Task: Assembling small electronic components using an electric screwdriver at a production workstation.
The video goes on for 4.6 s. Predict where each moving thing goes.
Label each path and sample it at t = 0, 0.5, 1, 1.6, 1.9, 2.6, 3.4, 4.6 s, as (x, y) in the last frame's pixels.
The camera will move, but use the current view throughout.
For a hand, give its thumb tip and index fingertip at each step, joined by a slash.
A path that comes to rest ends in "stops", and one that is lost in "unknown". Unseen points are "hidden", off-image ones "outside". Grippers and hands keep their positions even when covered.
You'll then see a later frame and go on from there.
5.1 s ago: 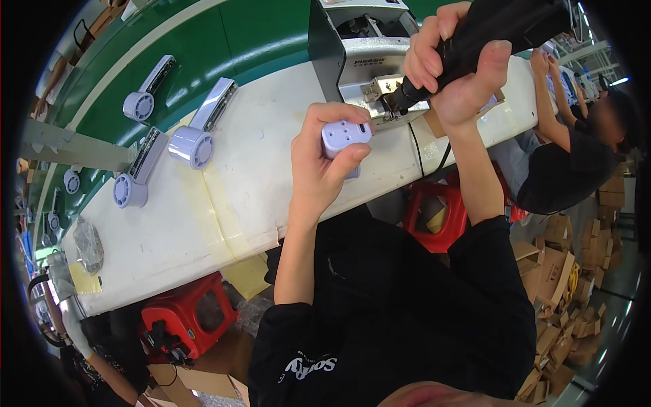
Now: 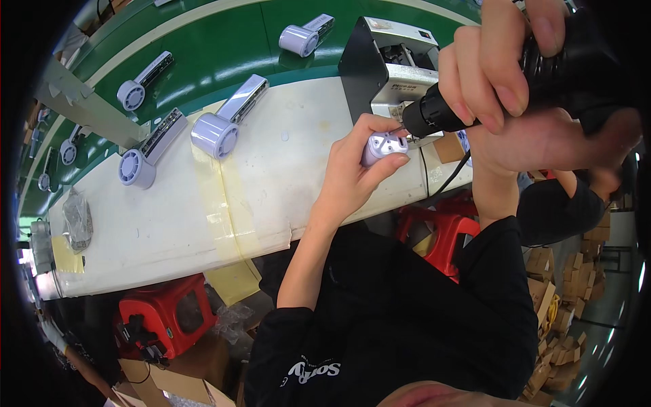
black electric screwdriver: hidden hidden (491, 62) (510, 69) (521, 66) (578, 149) (506, 219) (500, 111)
lavender handheld fan: hidden hidden (382, 149) (384, 148) (382, 149) (316, 10) (223, 43) (192, 59)
lavender handheld fan: (140, 86) (140, 86) (140, 86) (140, 86) (140, 86) (140, 86) (292, 13) (169, 209)
lavender handheld fan: (70, 148) (70, 148) (70, 148) (70, 148) (70, 148) (70, 148) (70, 148) (234, 40)

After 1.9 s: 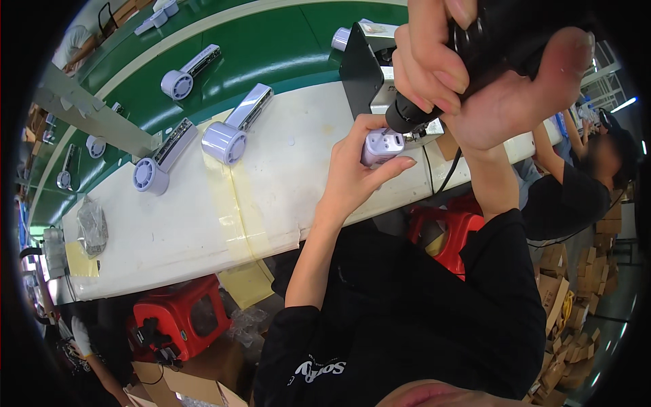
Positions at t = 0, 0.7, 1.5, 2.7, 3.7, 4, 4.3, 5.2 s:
black electric screwdriver: (478, 51) (577, 136) (513, 213) (500, 105) (492, 80) (504, 85) (522, 98) (443, 44)
lavender handheld fan: (381, 148) (326, 7) (234, 40) (214, 60) (349, 142) (374, 134) (351, 148) (354, 144)
lavender handheld fan: (186, 76) (186, 76) (281, 32) (181, 214) stops
lavender handheld fan: (98, 143) (98, 143) (98, 143) (249, 45) (180, 142) stops
left hand: (413, 163)/(390, 128) (353, 14)/outside (292, 28)/(272, 22) (240, 58)/(229, 41) (231, 168)/(190, 134) (367, 159)/(332, 124) (383, 171)/(354, 135) (382, 157)/(355, 125)

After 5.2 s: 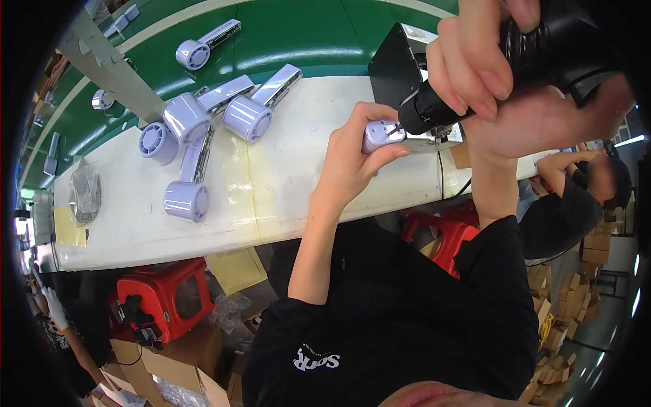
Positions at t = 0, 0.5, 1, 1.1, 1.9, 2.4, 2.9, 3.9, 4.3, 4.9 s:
black electric screwdriver: (514, 66) (496, 61) (497, 61) (494, 53) (580, 91) (478, 98) (532, 111) (541, 151) (537, 100) (545, 132)
lavender handheld fan: (382, 136) (383, 135) (384, 135) (382, 134) (426, 94) (381, 22) (404, 18) stops
lavender handheld fan: (202, 48) (202, 48) (202, 48) (202, 48) (202, 48) (202, 48) (310, 0) (430, 155) (425, 149) (424, 145)
small lavender end cap: hidden hidden hidden hidden hidden hidden (508, 105) (410, 143) (411, 145) (415, 143)
left hand: (411, 153)/(388, 118) (414, 152)/(390, 115) (416, 156)/(391, 110) (414, 154)/(389, 111) (378, 104)/(357, 75) outside (310, 16)/outside (427, 161)/(412, 111) (429, 158)/(417, 132) (432, 156)/(415, 131)
right hand: (598, 64)/(496, 26) (562, 47)/(451, 47) (532, 44)/(425, 67) (524, 38)/(411, 66) (598, 85)/(555, 68) (480, 118)/(488, 104) (512, 111)/(514, 104) (493, 153)/(496, 131) (564, 114)/(518, 81) (593, 164)/(543, 113)

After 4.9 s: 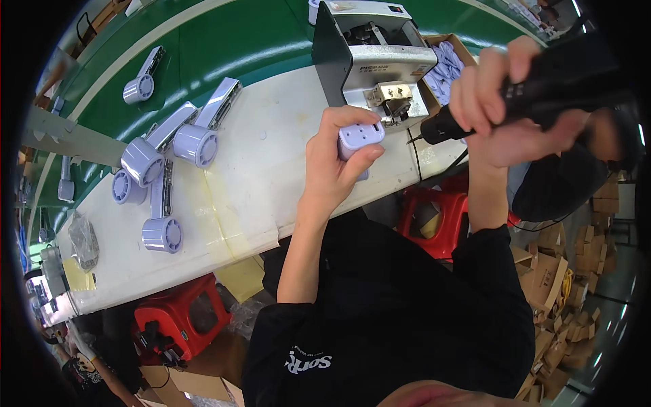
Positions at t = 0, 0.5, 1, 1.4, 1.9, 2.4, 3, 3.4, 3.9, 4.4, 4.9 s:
black electric screwdriver: (519, 94) (503, 44) (473, 35) (471, 39) (477, 42) (484, 45) (489, 62) (476, 70) (510, 75) (504, 62) (499, 63)
small lavender end cap: (361, 135) (368, 135) (372, 137) (373, 140) (374, 139) (376, 141) (363, 144) (362, 143) (366, 140) (370, 138) (372, 138)
left hand: (382, 147)/(361, 121) (388, 148)/(369, 119) (394, 157)/(374, 120) (399, 166)/(374, 121) (402, 168)/(376, 117) (401, 163)/(377, 122) (389, 159)/(366, 121) (385, 158)/(361, 122) (391, 156)/(369, 124) (395, 155)/(375, 121) (396, 155)/(374, 121)

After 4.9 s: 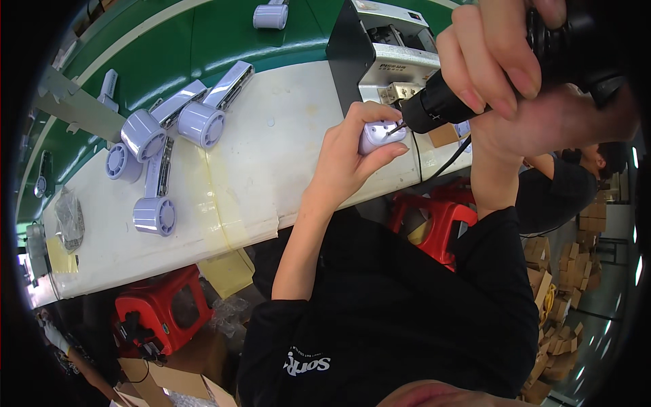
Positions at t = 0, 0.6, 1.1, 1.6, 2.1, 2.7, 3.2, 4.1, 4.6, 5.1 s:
black electric screwdriver: (519, 69) (507, 60) (512, 65) (537, 56) (553, 75) (464, 82) (490, 86) (450, 102) (425, 99) (496, 70)
lavender handheld fan: (381, 136) (381, 138) (383, 142) (382, 145) (351, 85) outside stops
lavender handheld fan: (271, 14) (271, 14) (271, 14) (271, 14) (271, 14) (271, 14) outside (386, 158) (379, 169) (363, 141)
small lavender end cap: (384, 131) (386, 135) (387, 138) (385, 142) (342, 85) hidden hidden hidden hidden hidden
small lavender end cap: hidden hidden hidden hidden hidden hidden hidden (417, 158) (404, 167) (378, 132)
left hand: (407, 150)/(389, 115) (407, 152)/(389, 119) (408, 158)/(391, 126) (404, 157)/(386, 127) (370, 97)/(358, 62) outside outside (431, 197)/(413, 135) (414, 194)/(400, 144) (402, 149)/(383, 118)

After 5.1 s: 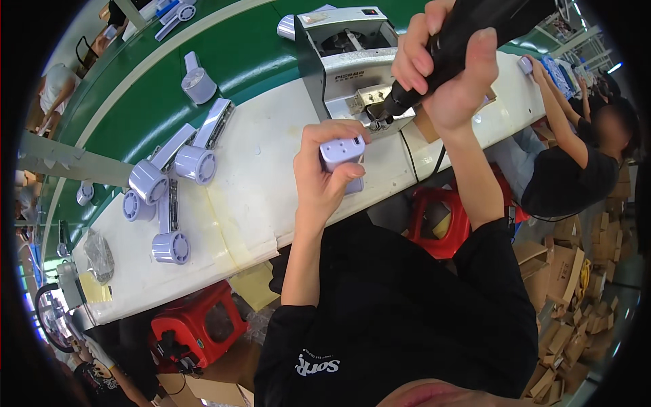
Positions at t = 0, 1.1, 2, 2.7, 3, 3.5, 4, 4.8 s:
black electric screwdriver: (453, 51) (442, 49) (361, 18) (393, 33) (415, 31) (429, 36) (488, 53) (486, 72)
lavender handheld fan: (343, 156) (352, 155) (356, 151) (363, 153) (366, 155) (366, 158) (360, 154) hidden
small lavender end cap: (343, 150) (351, 150) (353, 147) (360, 150) (363, 152) (363, 157) (357, 150) hidden
left hand: (369, 162)/(348, 133) (373, 163)/(352, 134) (374, 161)/(352, 135) (384, 167)/(358, 132) (387, 171)/(361, 134) (388, 176)/(364, 139) (386, 170)/(360, 136) unknown
right hand: (528, 84)/(464, 44) (512, 106)/(437, 53) unknown

